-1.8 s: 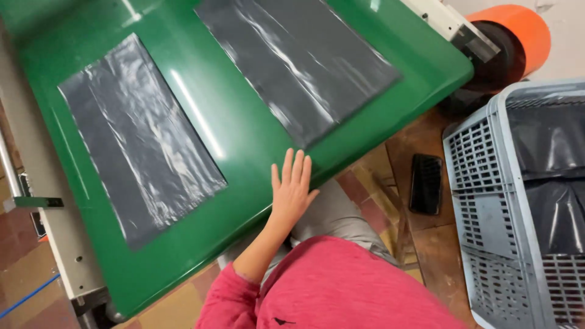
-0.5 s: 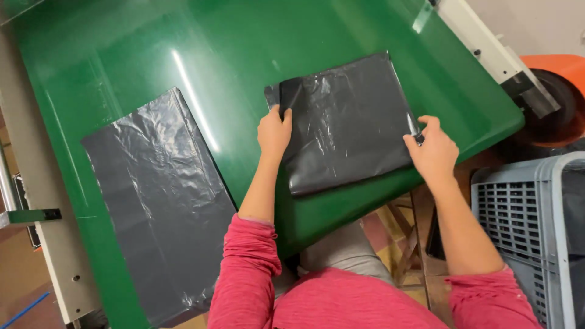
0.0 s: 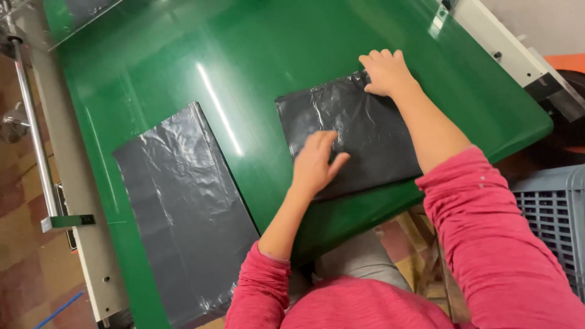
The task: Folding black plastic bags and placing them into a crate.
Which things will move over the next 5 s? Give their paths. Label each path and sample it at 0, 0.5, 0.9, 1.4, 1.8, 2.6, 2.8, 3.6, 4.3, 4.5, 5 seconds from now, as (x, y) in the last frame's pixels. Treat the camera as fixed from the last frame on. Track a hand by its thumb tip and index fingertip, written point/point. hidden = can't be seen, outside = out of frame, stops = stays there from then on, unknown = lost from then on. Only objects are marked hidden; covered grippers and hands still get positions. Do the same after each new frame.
black plastic bag: (350, 137) (366, 152) (400, 154) (392, 173) (373, 172) (355, 219) stops
black plastic bag: (186, 215) (186, 215) (186, 215) (186, 215) (186, 215) (186, 215) (130, 275) (178, 253) (201, 218) (193, 221) (150, 256)
left hand: (342, 152)/(330, 131) (282, 136)/(315, 135) (364, 149)/(352, 121) (338, 220)/(333, 203) (335, 152)/(339, 181) (262, 295)/(236, 278) (190, 301)/(158, 291) (138, 250)/(131, 244) (165, 205)/(146, 196) (136, 211)/(172, 204) (129, 275)/(101, 262)
right hand: (368, 89)/(363, 62) (421, 149)/(413, 146) (367, 164)/(379, 128) (368, 216)/(370, 183) (380, 201)/(379, 201) (287, 267)/(278, 261) (235, 274)/(212, 272) (250, 194)/(249, 188) (226, 165)/(222, 148) (212, 170)/(210, 164) (223, 237)/(213, 236)

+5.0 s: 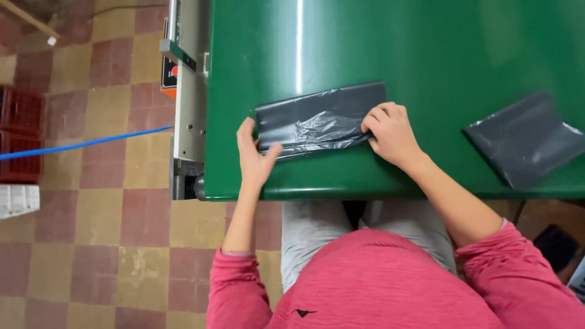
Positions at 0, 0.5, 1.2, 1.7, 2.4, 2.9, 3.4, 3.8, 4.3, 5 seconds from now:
black plastic bag: (523, 140) (523, 140) (523, 140) outside outside outside outside hidden hidden hidden
black plastic bag: (320, 121) (353, 143) (388, 125) outside outside outside outside hidden hidden hidden
black plastic bag: hidden hidden hidden hidden hidden hidden outside outside outside (583, 89)
left hand: (277, 141)/(255, 122) (323, 176)/(320, 176) (369, 116)/(356, 112) outside/(582, 97) outside outside outside (544, 229)/(584, 195) (570, 223)/(581, 215) (502, 45)/(485, 37)
right hand: (372, 135)/(367, 129) (334, 193)/(326, 178) (401, 143)/(399, 140) outside outside outside outside outside outside outside

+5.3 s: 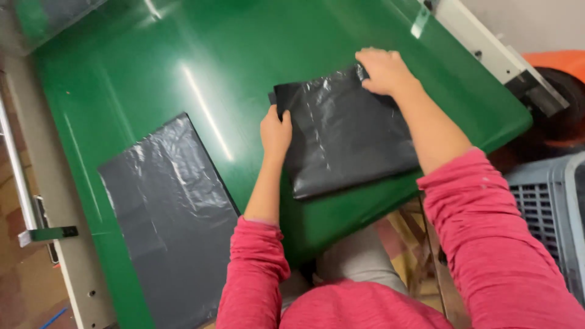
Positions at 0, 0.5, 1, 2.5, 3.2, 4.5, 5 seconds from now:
black plastic bag: (346, 131) (350, 114) (352, 122) (384, 158) (384, 152) (351, 191) (351, 191)
black plastic bag: (172, 224) (172, 224) (172, 224) (172, 224) (172, 224) (172, 224) (144, 298)
left hand: (288, 109)/(275, 102) (269, 120)/(307, 113) (272, 109)/(310, 115) (408, 135)/(414, 137) (338, 206)/(329, 199) (150, 287)/(153, 279) outside
right hand: (366, 77)/(364, 55) (385, 97)/(382, 88) (376, 72)/(371, 59) (345, 199)/(343, 178) (355, 200)/(352, 179) (264, 251)/(240, 248) (263, 311)/(233, 298)

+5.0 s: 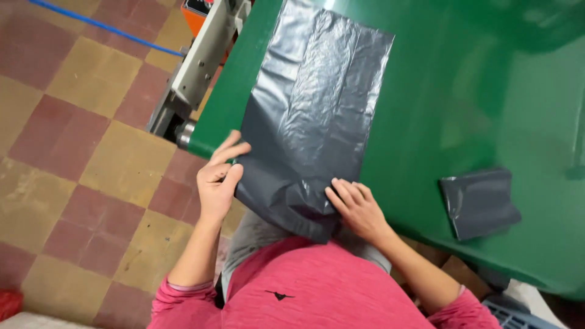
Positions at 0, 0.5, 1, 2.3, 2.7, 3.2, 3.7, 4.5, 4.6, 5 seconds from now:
black plastic bag: (478, 203) (478, 203) (478, 203) (478, 203) (478, 203) (507, 264) (524, 211) (438, 115) (441, 118) (453, 123)
black plastic bag: (313, 123) (317, 87) (317, 91) (328, 95) (346, 95) (453, 144) (475, 132) (421, 123) (423, 126) (433, 126)
left hand: (241, 165)/(231, 180) (282, 48)/(278, 42) (290, 63)/(283, 41) (308, 85)/(299, 91) (333, 90)/(321, 84) (426, 140)/(429, 129) (458, 123)/(455, 111) (405, 94)/(404, 110) (415, 98)/(408, 108) (429, 104)/(414, 104)
right hand: (338, 218)/(329, 189) (367, 95)/(367, 98) (348, 75)/(359, 62) (345, 109)/(338, 109) (423, 188)/(414, 195) (516, 262)/(518, 255) (529, 217)/(538, 204) (447, 106)/(444, 98) (448, 109)/(447, 101) (461, 122)/(471, 115)

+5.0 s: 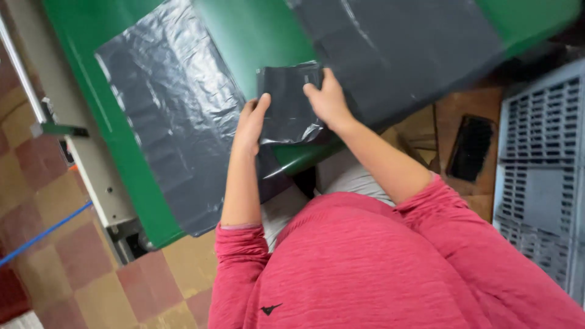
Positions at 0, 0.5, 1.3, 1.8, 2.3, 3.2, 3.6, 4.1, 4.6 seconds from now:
black plastic bag: (291, 103) (444, 155) hidden hidden hidden hidden hidden hidden hidden
black plastic bag: (291, 107) (409, 151) hidden hidden hidden hidden hidden hidden hidden
black plastic bag: (178, 114) (178, 114) (178, 114) (190, 186) (234, 137) (214, 142) (214, 160) (227, 169) (229, 162)
left hand: (266, 97)/(264, 98) (368, 151)/(369, 123) (249, 236)/(220, 225) (208, 278)/(203, 261) (164, 129)/(160, 127) (125, 153)/(167, 135) (185, 209)/(168, 199) (182, 190)/(203, 196) (212, 179)/(193, 184)
right hand: (305, 88)/(310, 72) (440, 160)/(459, 119) (411, 182)/(429, 165) (293, 229)/(278, 225) (241, 76)/(239, 69) (248, 128)/(238, 125) (249, 175)/(235, 168) (242, 199)/(243, 196) (315, 205)/(308, 208)

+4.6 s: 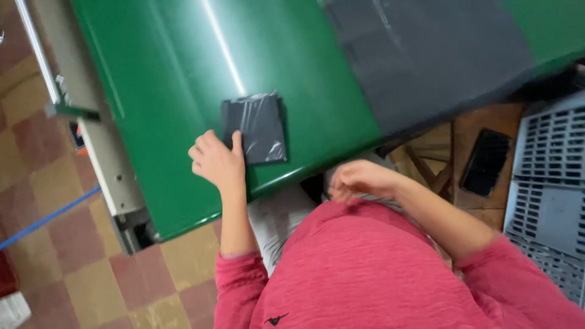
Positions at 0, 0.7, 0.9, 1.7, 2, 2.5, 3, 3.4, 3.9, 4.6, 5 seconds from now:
black plastic bag: (255, 128) (296, 121) (296, 121) (296, 121) (296, 121) (296, 121) (296, 121) (296, 121) (308, 125) (508, 146) outside
black plastic bag: (430, 55) (437, 59) (448, 51) (410, 46) (415, 45) (442, 42) (442, 64) (478, 63) (307, 118) (521, 144) outside
left hand: (244, 133)/(224, 137) (454, 133)/(468, 122) (426, 96)/(437, 74) (404, 16)/(385, 12) (344, 23)/(374, 27) (407, 95)/(402, 83) (424, 39)/(412, 59) (447, 73)/(436, 67) (288, 114)/(268, 115) (464, 150)/(478, 130) (393, 146)/(396, 124)
right hand: (344, 170)/(336, 174) (509, 114)/(504, 105) (573, 40)/(577, 29) outside outside (447, 88)/(441, 61) (467, 74)/(459, 67) (470, 82)/(484, 63) (316, 123)/(318, 107) (551, 155)/(569, 129) outside

